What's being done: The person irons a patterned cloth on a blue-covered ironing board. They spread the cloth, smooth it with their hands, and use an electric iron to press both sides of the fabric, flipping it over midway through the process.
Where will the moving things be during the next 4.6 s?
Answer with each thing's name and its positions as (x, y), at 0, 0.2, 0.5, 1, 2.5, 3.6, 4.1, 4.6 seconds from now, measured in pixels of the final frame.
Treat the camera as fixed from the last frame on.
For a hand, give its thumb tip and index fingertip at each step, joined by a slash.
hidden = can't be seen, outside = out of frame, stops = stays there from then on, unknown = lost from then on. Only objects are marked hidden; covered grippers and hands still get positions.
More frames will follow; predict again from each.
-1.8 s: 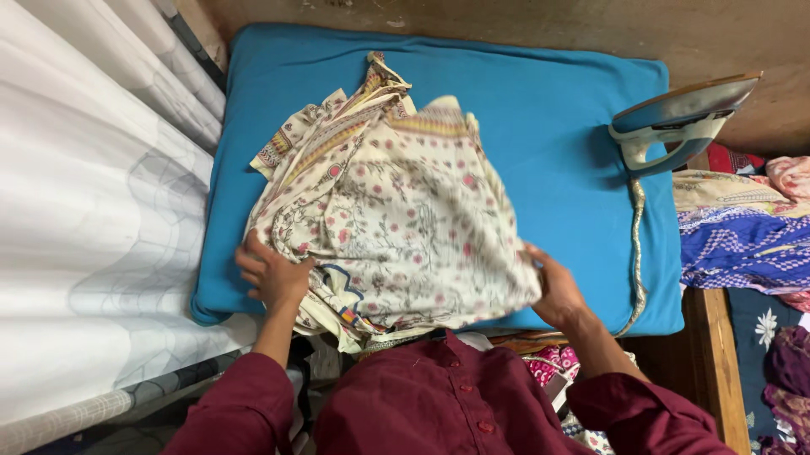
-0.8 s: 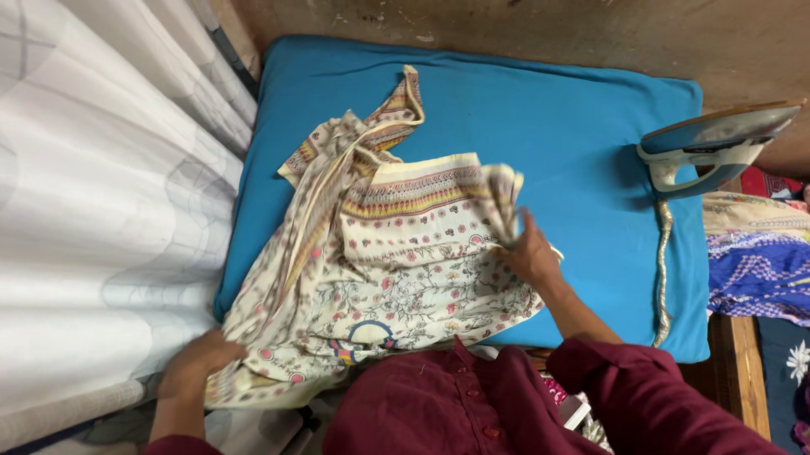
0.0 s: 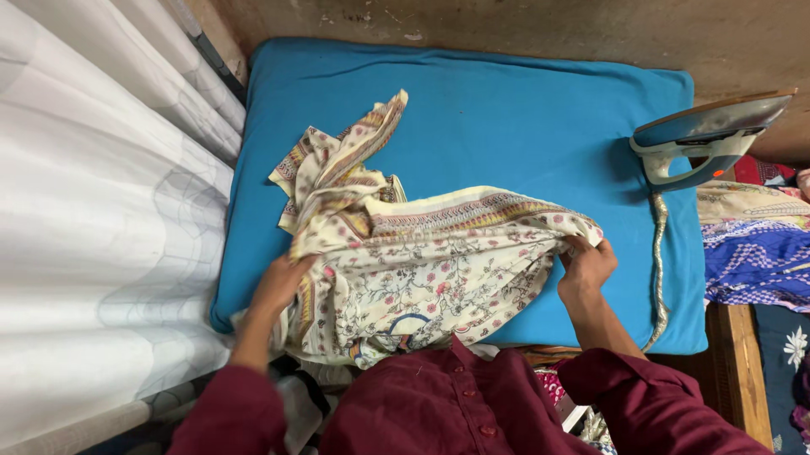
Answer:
cream floral patterned cloth: (405, 265) (399, 278) (381, 299) (404, 288) (426, 280) (434, 244) (438, 247) (437, 257)
left hand: (314, 258)/(311, 257) (254, 298)/(273, 309) (241, 365)/(227, 357) (358, 314)/(349, 258) (273, 310)/(270, 295) (301, 272)/(252, 264) (281, 289)/(266, 288) (248, 265)/(230, 251)
right hand: (573, 236)/(581, 227) (573, 237)/(581, 226) (581, 233)/(586, 228) (567, 236)/(570, 225) (620, 253)/(609, 247) (547, 275)/(582, 272) (570, 283)/(572, 286) (590, 277)/(611, 271)

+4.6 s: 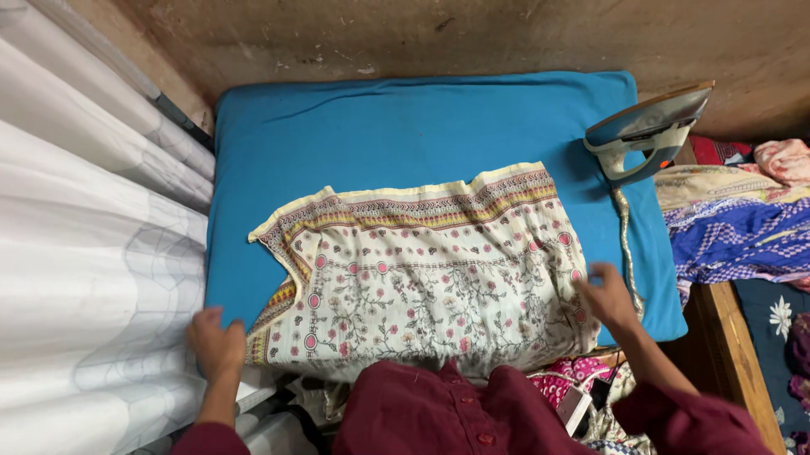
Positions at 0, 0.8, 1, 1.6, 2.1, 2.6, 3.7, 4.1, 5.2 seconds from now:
cream floral patterned cloth: (424, 281) (411, 280) (403, 272) (403, 263) (407, 261) (404, 264) (408, 263) (398, 259) (380, 252)
left hand: (236, 322)/(215, 310) (252, 207)/(253, 207) (212, 201)/(212, 198) (256, 195)/(215, 153) (279, 330)/(248, 332) (225, 350)/(216, 352) (312, 232)/(299, 201) (297, 204)/(294, 172) (216, 152)/(207, 147)
right hand: (574, 279)/(593, 269) (541, 221)/(541, 214) (538, 214)/(541, 207) (556, 213)/(575, 193) (561, 272)/(585, 267) (578, 301)/(576, 298) (590, 251)/(617, 233) (528, 186)/(533, 150) (487, 146)/(493, 140)

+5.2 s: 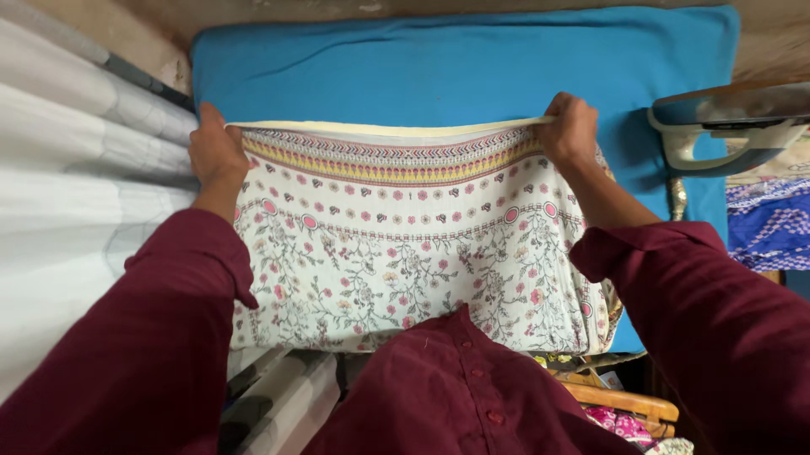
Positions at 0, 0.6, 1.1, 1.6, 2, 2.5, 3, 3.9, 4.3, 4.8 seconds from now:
cream floral patterned cloth: (405, 240) (405, 243) (417, 246) (423, 249) (425, 252) (411, 254) (410, 245) (419, 233) (427, 233) (421, 230)
left hand: (233, 130)/(222, 124) (284, 273)/(243, 261) (266, 345)/(268, 351) (266, 341)/(263, 347) (212, 350)/(210, 353) (205, 324)/(191, 327) (334, 195)/(332, 166) (335, 182)/(336, 166) (336, 186)/(330, 159) (341, 179)/(328, 154)
right hand: (537, 126)/(545, 119) (602, 251)/(615, 239) (607, 326)/(617, 329) (633, 329)/(627, 325) (648, 316)/(642, 318) (641, 301)/(658, 291) (616, 225)/(613, 231) (610, 192)/(609, 193) (631, 169)/(654, 140) (612, 248)/(622, 246)

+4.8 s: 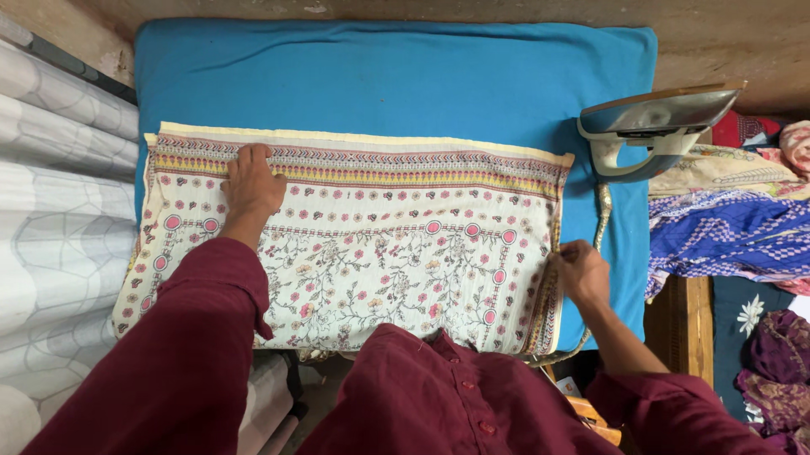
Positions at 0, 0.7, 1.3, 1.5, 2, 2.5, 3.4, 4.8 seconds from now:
cream floral patterned cloth: (352, 238) (371, 241) (371, 241) (371, 241) (371, 241) (374, 241) (380, 241) (361, 247)
blue and white electric iron: (652, 131) (654, 130) (621, 192) (534, 263) (496, 266) stops
left hand: (282, 180)/(268, 154) (313, 199)/(291, 162) (332, 209)/(320, 166) (336, 209)/(323, 164) (332, 212)/(319, 169) (327, 214)/(316, 175) (323, 214)/(312, 176) (329, 201)/(328, 161)
right hand: (552, 254)/(562, 252) (616, 171)/(637, 157) (645, 218)/(639, 209) (550, 245)/(540, 256) (575, 191)/(565, 215) (568, 188)/(573, 190) (591, 173)/(599, 171) (574, 243)/(584, 244)

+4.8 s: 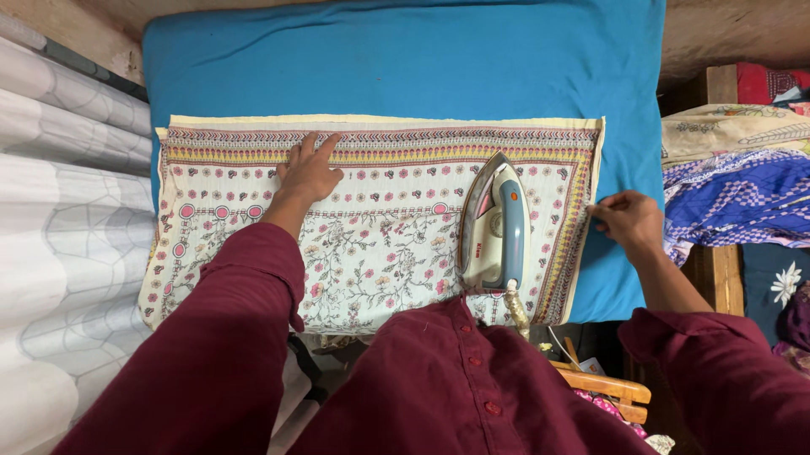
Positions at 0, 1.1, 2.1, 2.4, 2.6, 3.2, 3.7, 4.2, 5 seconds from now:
blue and white electric iron: (494, 227) (519, 222) (582, 204) (603, 186) (599, 209) (539, 204) (530, 262) (537, 230) (532, 224)
left hand: (339, 175)/(336, 135) (336, 164)/(323, 127) (328, 156)/(297, 121) (333, 223)/(299, 191) (315, 260)/(277, 232) (322, 180)/(304, 145) (327, 164)/(308, 131) (376, 164)/(366, 131) (452, 193)/(464, 165)
right hand: (592, 206)/(602, 207) (532, 220)/(536, 222) (593, 178)/(579, 200) (603, 154)/(596, 172) (590, 185)/(585, 201) (555, 179)/(553, 199) (559, 246)/(563, 265) (561, 196)/(559, 211) (534, 184)/(535, 201)

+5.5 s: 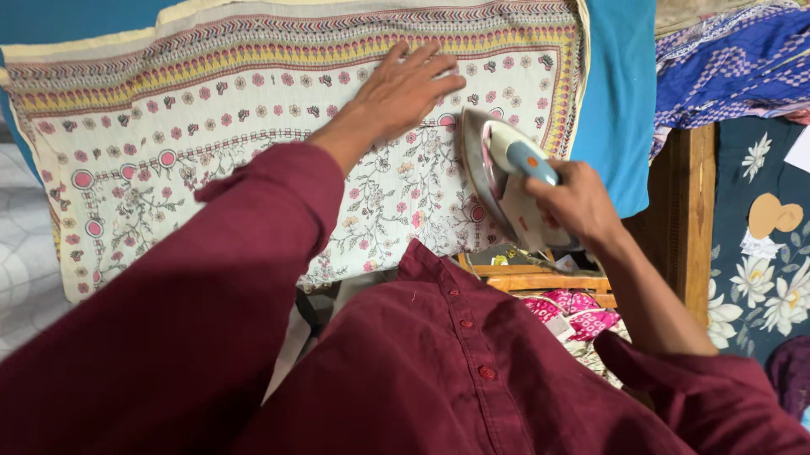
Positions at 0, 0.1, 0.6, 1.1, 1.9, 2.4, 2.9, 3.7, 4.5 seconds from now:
blue and white electric iron: (516, 179) (503, 186) (504, 152) (497, 148) (513, 132) (553, 99) (569, 155) (555, 159) (464, 211)
left hand: (438, 98)/(462, 81) (437, 89)/(465, 64) (454, 51)/outside (399, 85)/(416, 33) (461, 16)/outside (331, 96)/(338, 54) (250, 110)/(216, 59) (210, 188)/(191, 149) (240, 288)/(188, 201)
right hand: (530, 183)/(532, 193) (524, 198)/(522, 190) (512, 151)/(522, 161) (502, 151)/(508, 146) (525, 108)/(525, 131) (581, 63)/(573, 78) (597, 125)/(592, 144) (570, 136)/(574, 153) (469, 205)/(487, 223)

